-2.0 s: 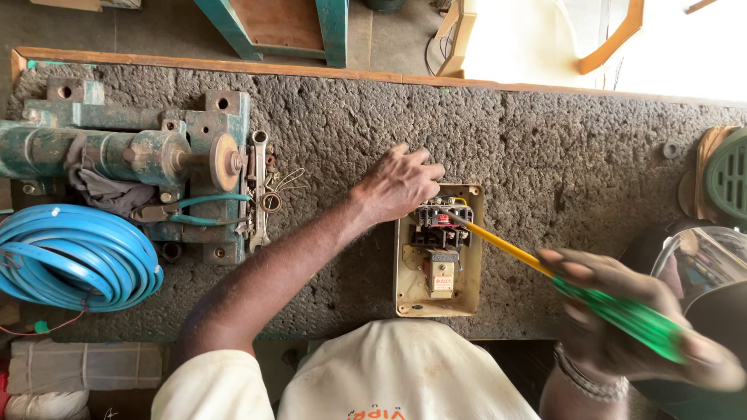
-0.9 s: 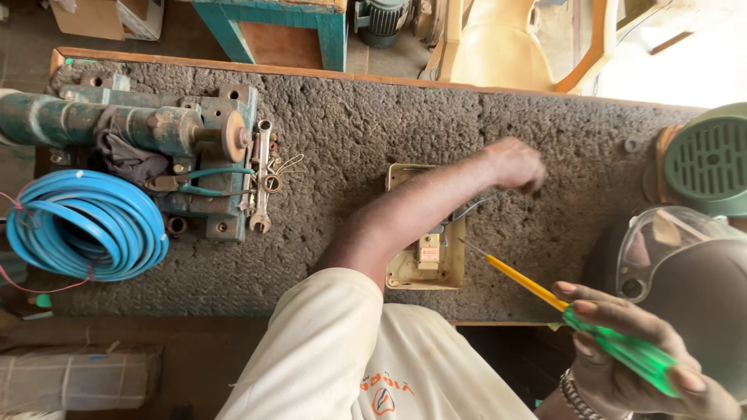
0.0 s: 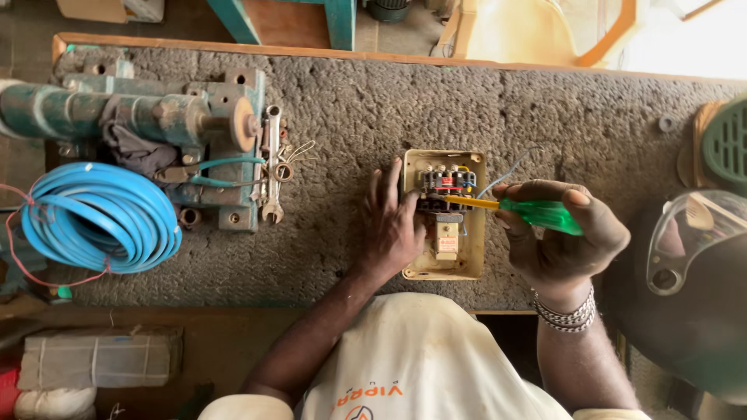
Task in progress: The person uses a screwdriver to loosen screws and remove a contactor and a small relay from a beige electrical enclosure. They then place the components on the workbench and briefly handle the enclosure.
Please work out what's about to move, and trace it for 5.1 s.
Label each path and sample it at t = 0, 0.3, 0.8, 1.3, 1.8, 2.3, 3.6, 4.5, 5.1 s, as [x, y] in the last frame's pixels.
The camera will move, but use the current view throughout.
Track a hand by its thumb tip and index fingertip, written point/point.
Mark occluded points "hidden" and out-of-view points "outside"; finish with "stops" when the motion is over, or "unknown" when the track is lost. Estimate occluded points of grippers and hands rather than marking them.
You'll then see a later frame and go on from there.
green and yellow screwdriver: [504, 205] [493, 204] [481, 211] [461, 199] [485, 207] [481, 206] [512, 214] [509, 209] [507, 194]
left hand: [418, 224]/[413, 192] [416, 228]/[414, 191] [415, 226]/[414, 195] [417, 220]/[420, 199] [449, 203]/[452, 196] [474, 214]/[455, 191] [481, 210]/[497, 195] [475, 207]/[494, 195] [477, 202]/[469, 188]
right hand: [507, 213]/[567, 188] [493, 214]/[551, 198] [478, 221]/[504, 201] [529, 222]/[492, 210] [513, 224]/[477, 224] [496, 224]/[474, 192] [561, 233]/[550, 201] [569, 218]/[551, 188] [544, 235]/[511, 201]

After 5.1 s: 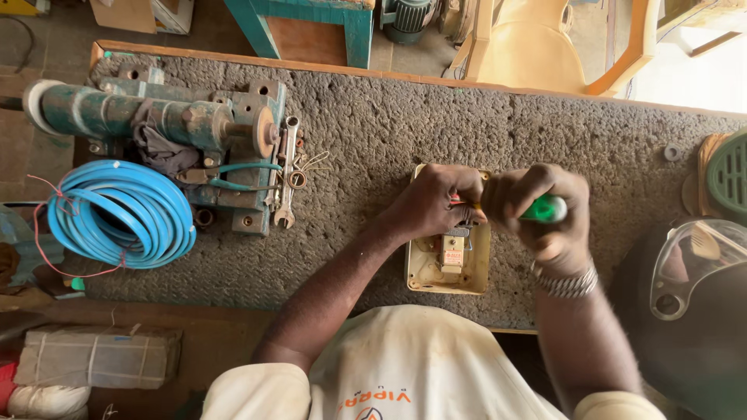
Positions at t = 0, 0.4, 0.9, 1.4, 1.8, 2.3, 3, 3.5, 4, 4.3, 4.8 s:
green and yellow screwdriver: [514, 209] [517, 222] [559, 222] [545, 220] [533, 221] [529, 213] [571, 234] [542, 231] [534, 226] [524, 216] [543, 218]
left hand: [484, 218]/[476, 204] [484, 243]/[489, 203] [431, 213]/[440, 187] [430, 213]/[438, 186] [429, 213]/[437, 187] [495, 235]/[512, 221] [506, 221]/[523, 210] [501, 230]/[513, 223] [502, 232]/[514, 227] [498, 228]/[512, 223] [504, 223]/[518, 227]
right hand: [548, 249]/[518, 217] [539, 242]/[529, 222] [646, 263]/[603, 221] [658, 270]/[619, 210] [614, 260]/[586, 235] [594, 243]/[560, 251] [696, 297]/[619, 253] [607, 287]/[595, 239] [595, 288]/[594, 233] [590, 257]/[575, 226] [634, 249]/[586, 260]

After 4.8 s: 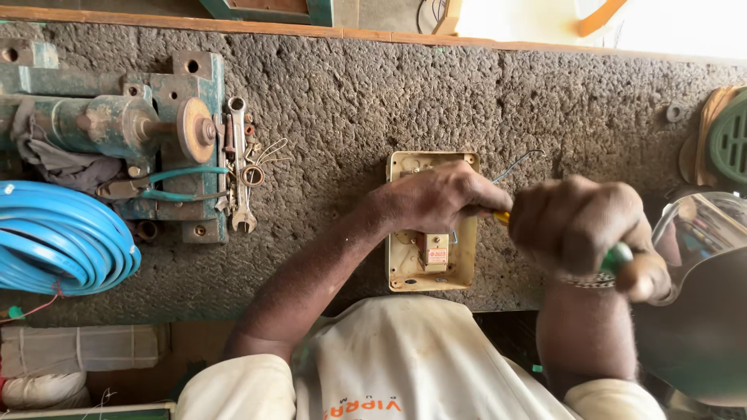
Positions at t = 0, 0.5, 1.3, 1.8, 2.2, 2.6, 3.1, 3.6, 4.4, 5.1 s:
green and yellow screwdriver: [539, 231] [533, 236] [575, 265] [617, 255] [600, 289] [554, 280] [564, 291] [561, 298] [527, 290] [542, 340]
black contactor block with red and yellow wires: hidden [448, 186] [346, 168] [296, 199] [278, 178] [288, 186] [329, 136] [328, 152] stops
left hand: [492, 212]/[507, 217] [465, 216]/[472, 181] [335, 182]/[329, 157] [302, 222]/[274, 188] [282, 201]/[254, 161] [293, 203]/[267, 167] [325, 152]/[308, 117] [427, 252]/[440, 236] [449, 240]/[463, 227] [444, 239]/[457, 231]
right hand: [646, 282]/[586, 280] [582, 226]/[541, 244] [586, 241]/[577, 232] [679, 269]/[663, 235] [670, 332]/[683, 281] [593, 302]/[618, 263] [607, 309]/[643, 276] [609, 331]/[608, 282] [525, 279]/[621, 310] [604, 389]/[628, 352]

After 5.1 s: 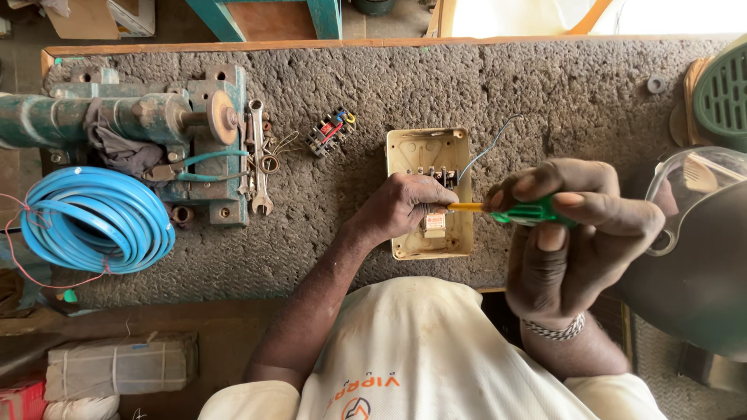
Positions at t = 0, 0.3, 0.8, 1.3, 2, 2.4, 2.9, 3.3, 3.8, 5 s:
green and yellow screwdriver: [496, 209] [494, 195] [476, 209] [458, 156] [445, 173] [469, 191] [468, 186] [577, 122] [536, 161] [535, 160]
small metal relay with red label: [435, 222] [435, 222] [435, 222] [435, 222] [435, 222] [435, 222] [435, 222] [435, 222] [435, 222] [371, 216]
left hand: [442, 210]/[453, 200] [444, 209]/[457, 195] [447, 207]/[434, 187] [400, 166]/[395, 152] [424, 177]/[426, 167] [458, 200]/[447, 177] [465, 204]/[457, 178] [421, 198]/[432, 198] [339, 176]/[338, 173] [358, 228]/[361, 219]
right hand: [549, 236]/[567, 204] [563, 194]/[542, 186] [530, 211]/[453, 206] [427, 175]/[430, 172] [442, 204]/[456, 156] [448, 202]/[453, 178] [459, 192]/[455, 172] [567, 146]/[571, 129] [532, 164]/[535, 154] [532, 170]/[535, 159]

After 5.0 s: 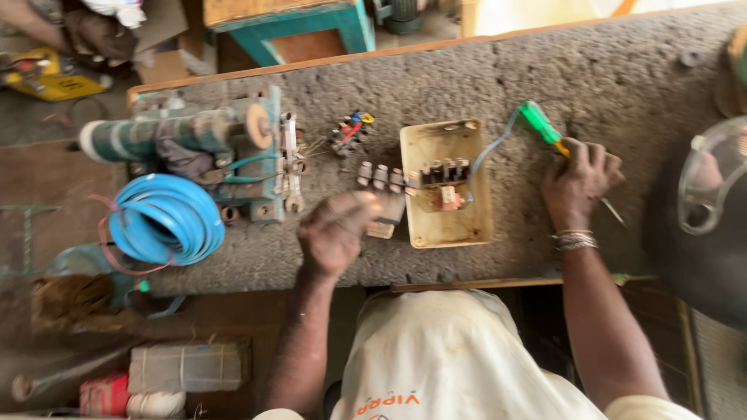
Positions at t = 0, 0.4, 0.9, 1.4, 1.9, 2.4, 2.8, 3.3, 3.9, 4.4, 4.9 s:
green and yellow screwdriver: [563, 149] [565, 150] [567, 151] [564, 152] [564, 150] [563, 150] [563, 150] [631, 168] [573, 193] [521, 179] [498, 185]
small metal relay with red label: [383, 201] [374, 205] [336, 211] [326, 204] stops
left hand: [374, 214]/[375, 204] [364, 221]/[362, 212] [309, 212]/[307, 199] [313, 201]/[309, 184] [415, 213]/[411, 194] [443, 213]/[435, 191] [450, 219]/[432, 187] [456, 221]/[436, 202] [462, 220]/[437, 200] [462, 214]/[438, 198] [462, 212]/[438, 197]
right hand: [560, 160]/[562, 148] [565, 164]/[564, 150] [566, 166]/[565, 150] [563, 163]/[563, 144] [561, 160]/[563, 143] [560, 160]/[562, 143] [562, 156]/[561, 146] [620, 166]/[648, 154] [693, 215]/[605, 181] [605, 184]/[533, 165] [575, 193]/[507, 177]

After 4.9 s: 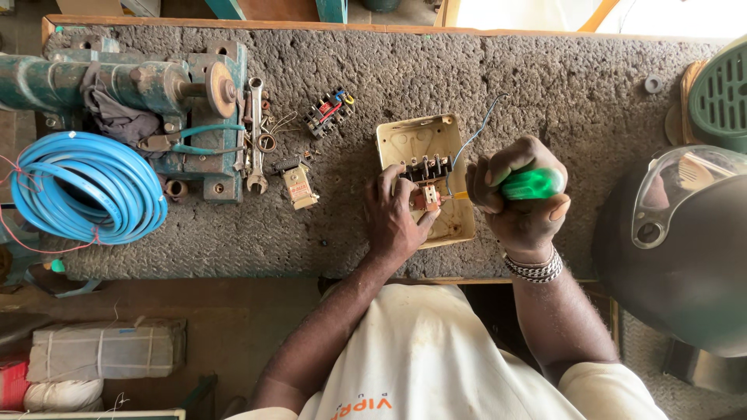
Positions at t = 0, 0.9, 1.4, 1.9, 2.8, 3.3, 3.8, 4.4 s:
green and yellow screwdriver: [493, 190] [451, 176] [450, 186] [437, 182] [457, 174] [444, 177] [434, 191] [439, 168]
left hand: [435, 209]/[413, 191] [437, 209]/[413, 190] [439, 208]/[414, 181] [457, 198]/[461, 189] [451, 187]/[466, 175] [448, 190]/[451, 185] [453, 198]/[459, 188] [469, 194]/[446, 173]
right hand: [575, 209]/[499, 183] [456, 171]/[447, 146] [465, 205]/[443, 170] [444, 191]/[431, 165] [464, 166]/[455, 125] [436, 188]/[429, 142] [443, 189]/[425, 168] [470, 179]/[472, 161]

